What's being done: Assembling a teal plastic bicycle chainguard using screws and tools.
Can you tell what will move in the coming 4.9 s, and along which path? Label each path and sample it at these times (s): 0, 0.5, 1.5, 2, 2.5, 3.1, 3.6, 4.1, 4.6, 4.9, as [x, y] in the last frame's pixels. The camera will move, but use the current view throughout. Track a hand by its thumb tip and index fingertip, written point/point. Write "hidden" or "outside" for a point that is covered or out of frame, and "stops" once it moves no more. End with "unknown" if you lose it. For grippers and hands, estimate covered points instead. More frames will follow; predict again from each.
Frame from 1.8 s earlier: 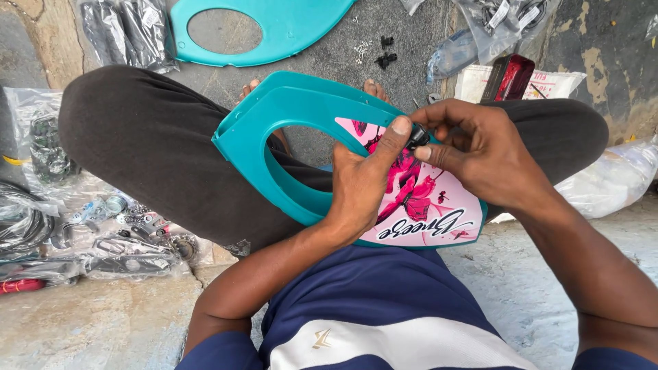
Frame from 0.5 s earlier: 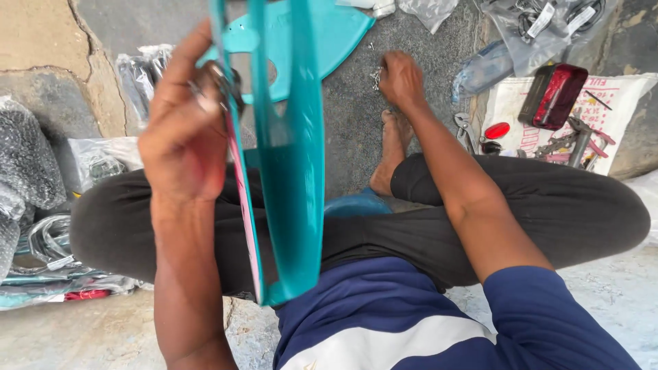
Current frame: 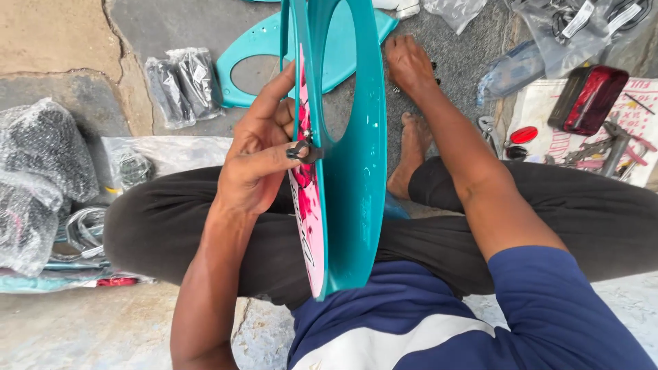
teal chainguard with pink butterfly sticker: [337, 144] [330, 157] [351, 156] [351, 158] [355, 160] [350, 154] [279, 143] [303, 123] [276, 175] [281, 201]
black plastic clamp: [304, 152] [293, 174] [285, 194] [287, 198] [294, 198] [288, 199] [254, 192] [276, 181] [294, 242] [292, 274]
small silver screw: hidden hidden [310, 199] [312, 205] [315, 203] [304, 199] [268, 191] [295, 177] [303, 234] [302, 261]
left hand: [304, 159]/[299, 67] [294, 190]/[277, 95] [293, 205]/[298, 109] [296, 209]/[300, 110] [302, 210]/[300, 111] [297, 208]/[296, 113] [237, 194]/[189, 118] [258, 195]/[243, 176] [250, 235]/[220, 244] [259, 261]/[271, 265]

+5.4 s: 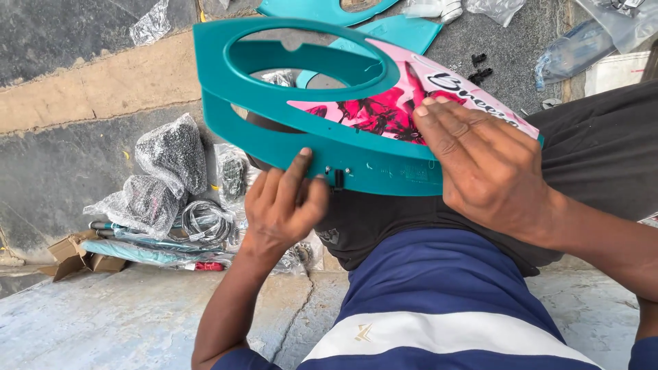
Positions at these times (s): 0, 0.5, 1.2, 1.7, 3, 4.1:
teal chainguard with pink butterfly sticker: [360, 108] [349, 103] [287, 106] [219, 113] [224, 114] [220, 120]
black plastic clamp: [338, 179] [322, 173] hidden hidden hidden hidden
thin metal pin tool: hidden hidden hidden [397, 107] hidden [280, 135]
small silver screw: [347, 171] [332, 167] hidden hidden hidden hidden
left hand: [308, 174]/[311, 176] [292, 165]/[293, 142] [249, 158]/[278, 145] [200, 180]/[200, 157] [206, 189]/[215, 167] [221, 183]/[246, 160]
right hand: [450, 140]/[419, 106] [424, 143]/[392, 114] [338, 146]/[315, 131] [505, 50]/[515, 45] [446, 137]/[472, 121] [312, 129]/[319, 73]

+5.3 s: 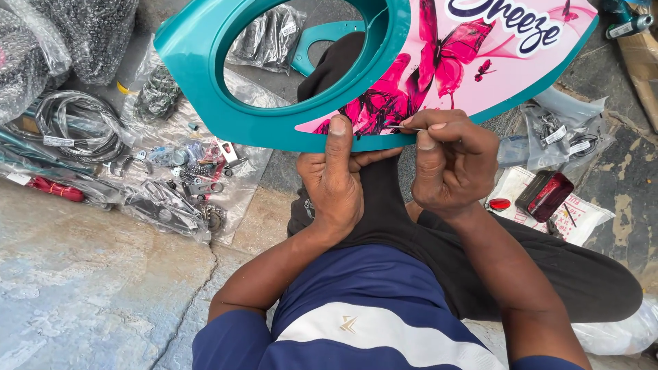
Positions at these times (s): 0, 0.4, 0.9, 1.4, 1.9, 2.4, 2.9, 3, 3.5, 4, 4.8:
teal chainguard with pink butterfly sticker: [380, 57] [372, 58] [388, 70] [503, 83] [452, 111] [474, 91] [498, 92] [496, 92] [484, 96] [482, 103] [508, 126]
black plastic clamp: hidden hidden hidden [476, 166] [408, 133] hidden hidden hidden hidden hidden hidden
thin metal pin tool: [413, 128] [398, 125] [465, 163] [554, 212] [572, 190] [505, 184] [504, 168] [504, 170] [477, 153] [492, 162] [477, 140]
left hand: [335, 123]/[366, 116] [341, 127]/[369, 119] [364, 169]/[426, 130] [384, 144]/[415, 89] [356, 159]/[371, 124] [372, 167]/[385, 97] [389, 175]/[402, 110] [384, 175]/[397, 112] [379, 173]/[393, 105] [392, 168]/[405, 101] [433, 180]/[443, 126]
right hand: [422, 135]/[444, 124] [409, 119]/[420, 110] [442, 116]/[448, 106] [546, 217]/[570, 211] [571, 218]/[618, 217] [517, 224]/[548, 234] [522, 196]/[549, 197] [523, 196]/[549, 197] [491, 194]/[499, 200] [503, 183]/[512, 183] [488, 159]/[496, 169]

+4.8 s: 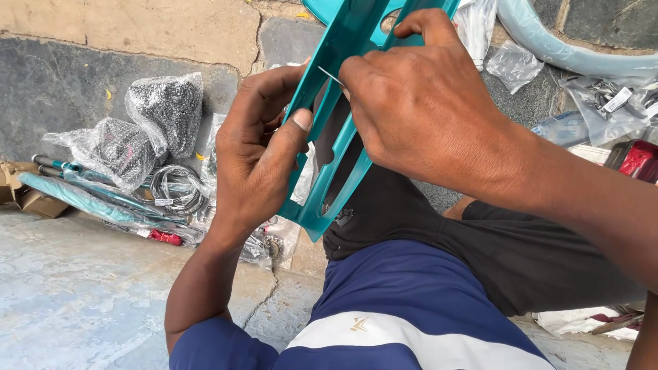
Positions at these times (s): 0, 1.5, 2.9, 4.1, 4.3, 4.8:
teal chainguard with pink butterfly sticker: [350, 62] [319, 77] [343, 58] [325, 57] stops
thin metal pin tool: [337, 80] hidden [370, 85] [358, 110] [350, 116] [338, 120]
left hand: [303, 115]/[300, 75] [296, 96]/[313, 88] [319, 112]/[336, 120] [299, 111]/[325, 94] stops
right hand: [353, 93]/[365, 100] [358, 118]/[352, 110] [372, 82]/[379, 69] [362, 109]/[366, 94] [356, 122]/[359, 107] [345, 127]/[348, 112]

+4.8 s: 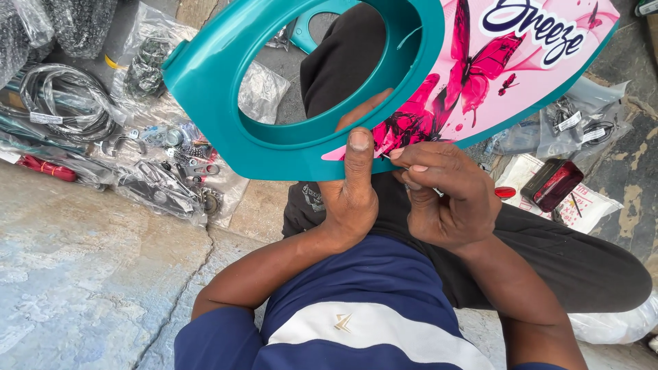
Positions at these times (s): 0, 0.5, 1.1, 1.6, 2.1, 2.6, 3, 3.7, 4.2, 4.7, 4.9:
teal chainguard with pink butterfly sticker: [406, 70] [406, 71] [405, 70] [405, 70] [411, 70] [365, 60] [370, 49] [405, 25] [417, 40] [421, 67] [423, 69]
black plastic clamp: [465, 129] [465, 129] [465, 129] [465, 129] [465, 129] [465, 129] hidden hidden hidden [421, 166] [417, 167]
thin metal pin tool: [399, 161] [421, 157] [400, 162] [455, 146] [414, 158] hidden hidden hidden hidden hidden hidden
left hand: [357, 134]/[385, 106] [360, 135]/[379, 100] [359, 138]/[379, 100] [356, 132]/[386, 107] [358, 131]/[388, 109] [321, 120]/[354, 116] [310, 108]/[284, 59] [325, 64]/[355, 42] [340, 108]/[373, 102] [381, 142]/[388, 144] [380, 142]/[387, 134]
right hand: [403, 171]/[422, 162] [419, 157]/[433, 150] [406, 165]/[420, 166] [453, 148]/[473, 139] [414, 159]/[428, 156] [493, 103]/[491, 106] [476, 119]/[485, 127] [472, 115]/[483, 114] [558, 91]/[573, 89] [439, 177]/[460, 165] [431, 176]/[453, 165]

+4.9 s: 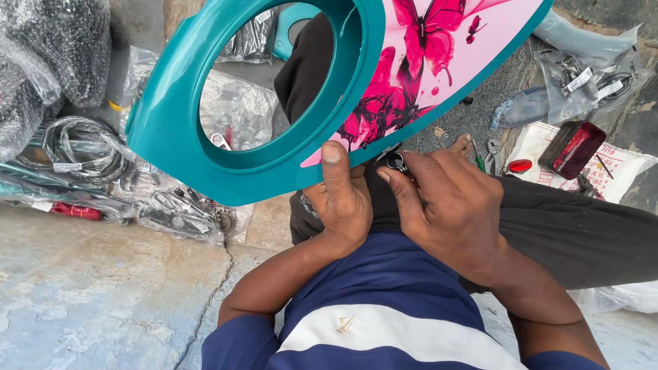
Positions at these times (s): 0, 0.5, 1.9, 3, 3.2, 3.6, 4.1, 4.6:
teal chainguard with pink butterfly sticker: [355, 67] [358, 64] [352, 73] [326, 80] [324, 76] [332, 77] [338, 77] [335, 68]
black plastic clamp: [392, 157] [388, 160] [385, 155] [383, 145] [390, 148] [399, 146] [398, 153] [386, 156]
left hand: [329, 149]/[337, 138] [332, 150]/[345, 143] [327, 153]/[337, 137] [341, 157]/[357, 160] [337, 157]/[354, 160] [335, 155]/[347, 131] [338, 159]/[352, 147] [331, 152]/[350, 144]
right hand: [388, 173]/[405, 158] [384, 174]/[402, 166] [382, 165]/[393, 153] [387, 155]/[392, 136] [398, 157]/[387, 144] [414, 154]/[397, 149] [413, 151]/[399, 153] [399, 157]/[390, 156]

